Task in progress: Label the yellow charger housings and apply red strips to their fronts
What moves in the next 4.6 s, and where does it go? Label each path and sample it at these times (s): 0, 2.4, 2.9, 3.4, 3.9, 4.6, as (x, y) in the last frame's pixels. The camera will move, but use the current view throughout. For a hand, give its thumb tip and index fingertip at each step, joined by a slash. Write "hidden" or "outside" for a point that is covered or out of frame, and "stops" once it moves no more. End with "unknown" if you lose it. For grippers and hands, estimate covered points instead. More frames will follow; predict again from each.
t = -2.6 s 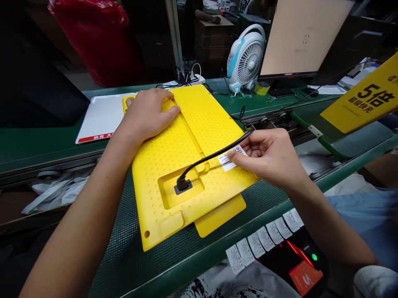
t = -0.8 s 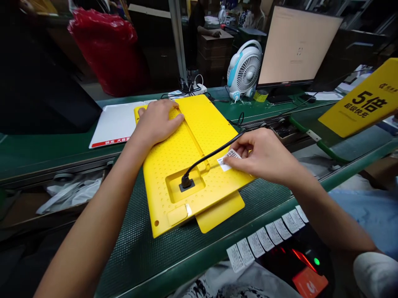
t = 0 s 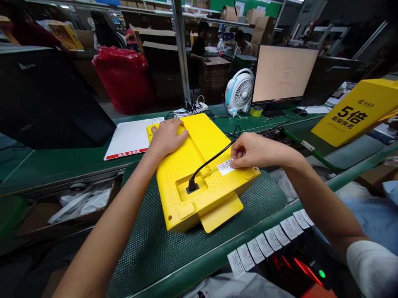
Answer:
yellow charger housing: (200, 172) hidden (220, 182) (227, 190) stops
red sticker strip with white text: (127, 154) hidden hidden (135, 111) (234, 159) (241, 168)
white backing sheet: (129, 138) hidden hidden (136, 101) (180, 155) (169, 180)

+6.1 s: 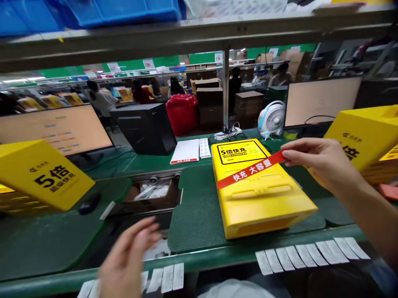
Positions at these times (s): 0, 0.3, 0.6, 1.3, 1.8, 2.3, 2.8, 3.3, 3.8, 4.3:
red sticker strip with white text: (250, 171) (253, 171) (252, 155) (242, 151) (247, 146) (246, 158) (247, 160) stops
left hand: (153, 212)/(151, 206) (230, 178)/(226, 181) (229, 161)/(221, 156) (224, 157)/(220, 160) (229, 146)/(225, 150) (227, 159)/(224, 162) (226, 162)/(226, 165) stops
right hand: (282, 153)/(282, 147) (283, 158)/(281, 153) (284, 147)/(284, 141) (276, 144)/(277, 140) (264, 145)/(263, 146) (267, 152)/(270, 158) (266, 156)/(269, 160) stops

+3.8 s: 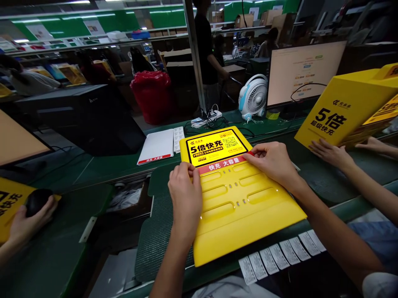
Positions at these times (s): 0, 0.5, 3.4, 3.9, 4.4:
yellow charger housing: (236, 195) (236, 195) (269, 149) (292, 143) (317, 137)
red sticker strip with white text: (223, 163) (223, 166) (276, 169) (300, 163) (327, 156)
green conveyor pallet with mat: (215, 218) (215, 218) (248, 205) (266, 197) (282, 191)
left hand: (194, 171)/(195, 174) (194, 171)/(196, 175) (191, 207)/(199, 213) unknown
right hand: (245, 155)/(249, 159) (245, 157)/(251, 162) (331, 225)/(319, 211) (216, 171)/(212, 170) (241, 141)/(247, 138)

